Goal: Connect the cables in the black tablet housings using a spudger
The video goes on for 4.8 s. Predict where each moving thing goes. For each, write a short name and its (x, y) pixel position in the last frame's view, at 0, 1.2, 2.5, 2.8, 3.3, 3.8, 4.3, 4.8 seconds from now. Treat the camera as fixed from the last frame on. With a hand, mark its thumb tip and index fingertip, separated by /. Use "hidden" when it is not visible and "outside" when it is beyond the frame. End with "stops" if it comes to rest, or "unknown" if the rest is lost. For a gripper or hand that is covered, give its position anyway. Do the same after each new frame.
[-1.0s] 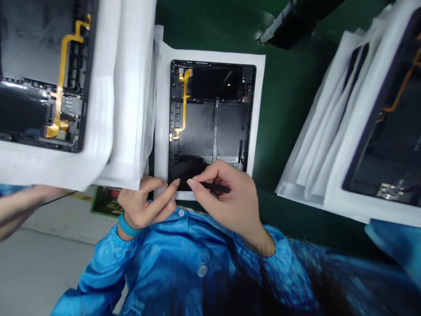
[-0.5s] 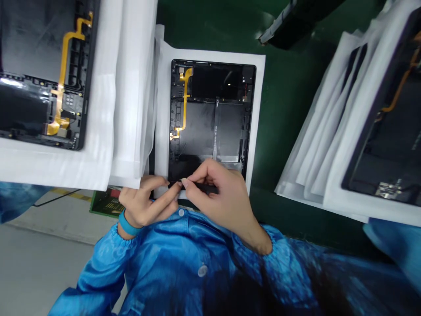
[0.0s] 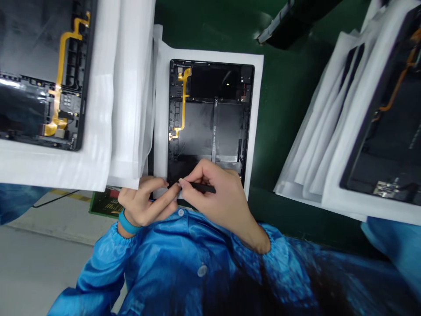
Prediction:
black spudger: (203, 187) (204, 188) (205, 190) (207, 189) (226, 189) (229, 190) (228, 190) (206, 187)
left hand: (170, 190)/(179, 185) (170, 190)/(178, 185) (169, 191)/(178, 185) (168, 191)/(178, 184) (170, 189)/(179, 184) (172, 190)/(184, 182) (175, 192)/(188, 180) (172, 190)/(179, 186)
right hand: (184, 180)/(192, 189) (185, 181)/(192, 189) (192, 184)/(193, 186) (197, 183)/(196, 185) (208, 185)/(211, 185) (212, 185)/(213, 185) (207, 182)/(212, 184) (188, 182)/(190, 179)

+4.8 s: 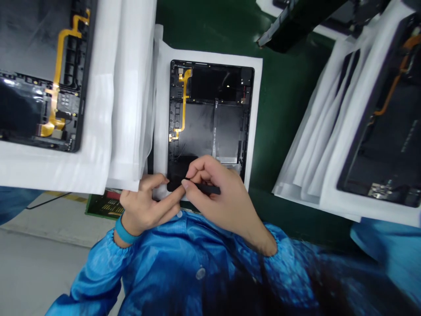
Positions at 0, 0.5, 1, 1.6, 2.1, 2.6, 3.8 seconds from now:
black spudger: (207, 189) (204, 188) (206, 190) (217, 194) (225, 194) (219, 205) (208, 222)
left hand: (171, 191)/(179, 188) (171, 192)/(180, 188) (170, 191)/(182, 187) (169, 194)/(184, 186) (172, 194)/(186, 184) (174, 192)/(190, 182) (180, 194)/(193, 182)
right hand: (188, 184)/(190, 181) (187, 184)/(188, 183) (189, 186)/(193, 190) (197, 185)/(205, 195) (204, 186)/(212, 194) (202, 191)/(206, 201) (198, 200)/(203, 215)

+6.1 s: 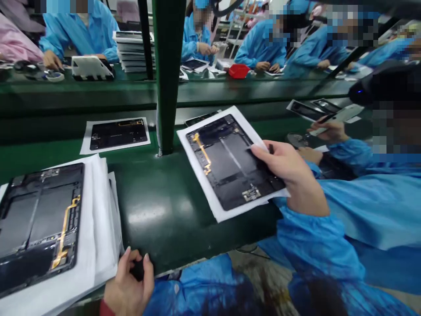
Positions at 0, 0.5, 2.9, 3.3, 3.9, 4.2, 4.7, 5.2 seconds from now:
black tablet housing on white foam sheet: (36, 224) (36, 224) hidden (147, 270) (148, 218) (150, 215) (165, 214) (158, 204)
right hand: (248, 145)/(246, 151) (225, 162)/(225, 162) unknown

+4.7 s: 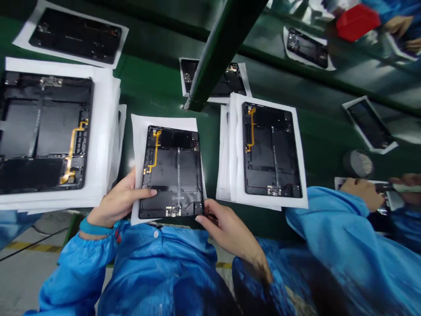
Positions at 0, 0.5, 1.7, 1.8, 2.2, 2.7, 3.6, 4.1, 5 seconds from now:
black tablet housing on white foam sheet: (172, 173) (167, 161) (173, 157) (173, 156) (176, 154) (173, 151) (170, 155) (171, 149) (171, 149)
left hand: (160, 188)/(156, 164) (139, 194)/(126, 175) (168, 204)/(180, 194) (168, 204)/(181, 194) (169, 203)/(185, 191) (167, 203)/(183, 193) (166, 206)/(179, 196) (167, 206)/(179, 196) (172, 203)/(180, 196)
right hand: (196, 215)/(201, 219) (197, 196)/(198, 199) (188, 189)/(189, 193) (188, 189)/(191, 194) (194, 188)/(198, 192) (193, 187)/(197, 191) (188, 187)/(191, 192) (191, 188)/(192, 193) (192, 188)/(191, 190)

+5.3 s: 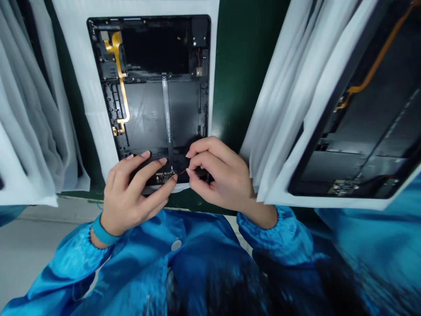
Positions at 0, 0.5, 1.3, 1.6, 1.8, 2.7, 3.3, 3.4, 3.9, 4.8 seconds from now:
black spudger: (201, 174) (202, 174) (203, 173) (202, 171) (206, 172) (215, 161) (198, 170) (198, 169) (201, 165) (212, 162)
left hand: (166, 186)/(176, 179) (168, 188)/(182, 174) (169, 186)/(185, 171) (169, 186)/(186, 171) (169, 186)/(185, 170) (167, 184)/(185, 168) (171, 183)/(181, 171) (172, 183)/(182, 171) (170, 183)/(184, 171) (165, 185)/(184, 176)
right hand: (196, 169)/(192, 176) (195, 169)/(191, 176) (195, 168)/(185, 164) (193, 163)/(185, 161) (197, 162)/(187, 161) (202, 164)/(199, 161) (182, 172)/(185, 172) (182, 170)/(185, 170) (186, 165)/(188, 164) (196, 162)/(196, 160)

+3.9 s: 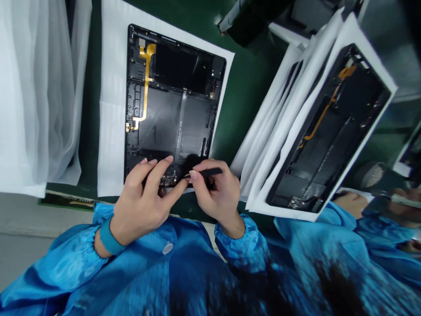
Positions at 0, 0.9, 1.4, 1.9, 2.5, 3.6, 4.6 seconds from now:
black spudger: (207, 172) (216, 171) (223, 169) (231, 169) (230, 176) (228, 174) (222, 198)
right hand: (192, 170)/(195, 170) (200, 169)/(204, 167) (207, 167)/(212, 163) (213, 167)/(218, 161) (213, 170)/(219, 164) (209, 170)/(217, 164) (208, 186)/(209, 179)

